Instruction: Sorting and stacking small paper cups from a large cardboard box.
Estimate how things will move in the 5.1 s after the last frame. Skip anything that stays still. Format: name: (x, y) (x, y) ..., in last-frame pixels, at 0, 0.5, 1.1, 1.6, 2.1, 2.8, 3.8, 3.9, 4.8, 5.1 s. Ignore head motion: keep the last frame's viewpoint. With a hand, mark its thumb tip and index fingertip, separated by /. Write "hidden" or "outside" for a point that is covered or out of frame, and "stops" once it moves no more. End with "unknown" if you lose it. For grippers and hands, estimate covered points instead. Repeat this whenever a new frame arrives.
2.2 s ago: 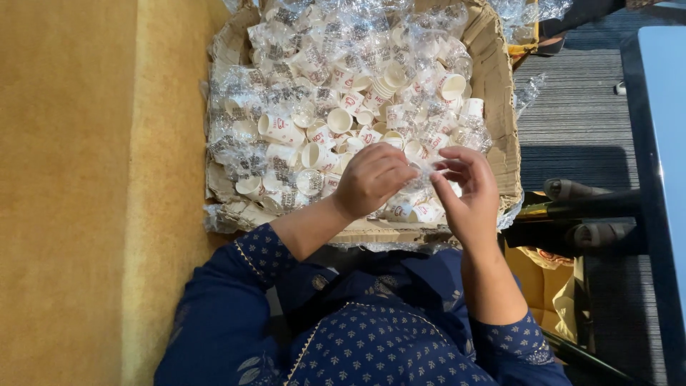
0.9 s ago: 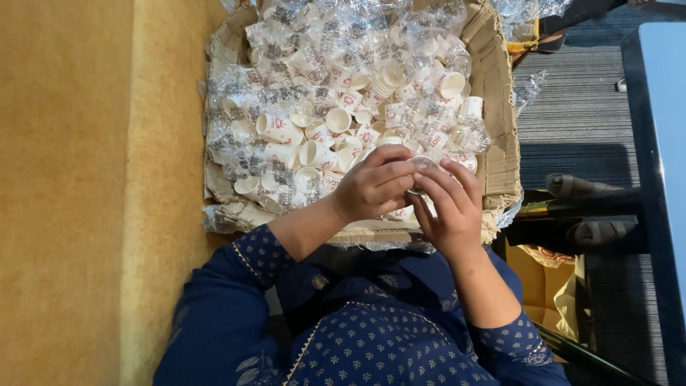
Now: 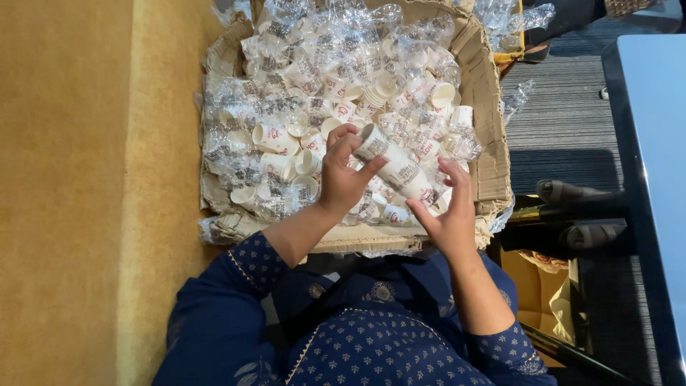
plastic-wrapped sleeve of paper cups: (394, 164) (444, 179) (647, 290) outside outside hidden hidden hidden hidden hidden
short stack of paper cups: hidden hidden hidden hidden hidden hidden (375, 170) (377, 169) (376, 150) (381, 155)
white paper cup with red logo: (462, 117) (462, 117) (462, 117) (462, 117) (462, 117) (462, 117) (462, 117) (462, 117) (413, 122) hidden
left hand: (388, 163)/(367, 152) (390, 182)/(386, 165) (370, 185)/(383, 167) (345, 171)/(356, 156) (344, 173)/(354, 158) (370, 146)/(370, 138) (390, 185)/(383, 131) (386, 190)/(386, 148) (390, 165)/(377, 117) (393, 171)/(388, 117)
right hand: (410, 201)/(445, 163) (460, 222)/(501, 182) (537, 254)/(598, 254) outside outside (445, 153)/(458, 124) (387, 171)/(391, 162) (388, 172)/(390, 163) (427, 136)/(435, 128) (399, 165)/(394, 155)

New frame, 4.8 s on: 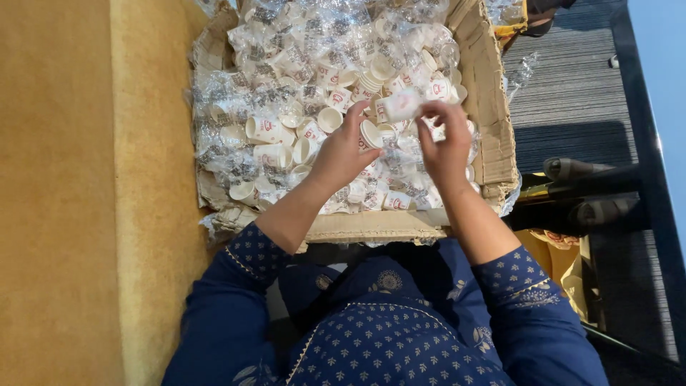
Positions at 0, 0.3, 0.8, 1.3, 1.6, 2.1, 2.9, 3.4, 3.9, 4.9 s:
short stack of paper cups: (367, 136) (372, 141) (371, 143) (380, 154) (380, 156) (388, 124) (390, 143) (395, 156) (383, 157) (380, 157)
white paper cup with red logo: hidden (460, 127) (452, 125) (391, 150) hidden hidden hidden hidden hidden hidden
white paper cup with red logo: hidden hidden hidden hidden (439, 128) (416, 130) hidden hidden hidden hidden
left hand: (383, 151)/(365, 102) (385, 157)/(376, 101) (383, 158)/(378, 127) (391, 171)/(378, 114) (389, 171)/(394, 136) (400, 144)/(402, 101) (392, 161)/(398, 124) (402, 177)/(408, 144) (392, 170)/(388, 140) (391, 172)/(388, 131)
right hand: (418, 119)/(425, 109) (391, 150)/(385, 140) (460, 118)/(459, 113) (396, 142)/(397, 135) (437, 120)/(448, 115) (426, 133)/(432, 121) (419, 149)/(428, 141) (428, 144)/(432, 139) (422, 139)/(427, 136) (391, 169)/(388, 158)

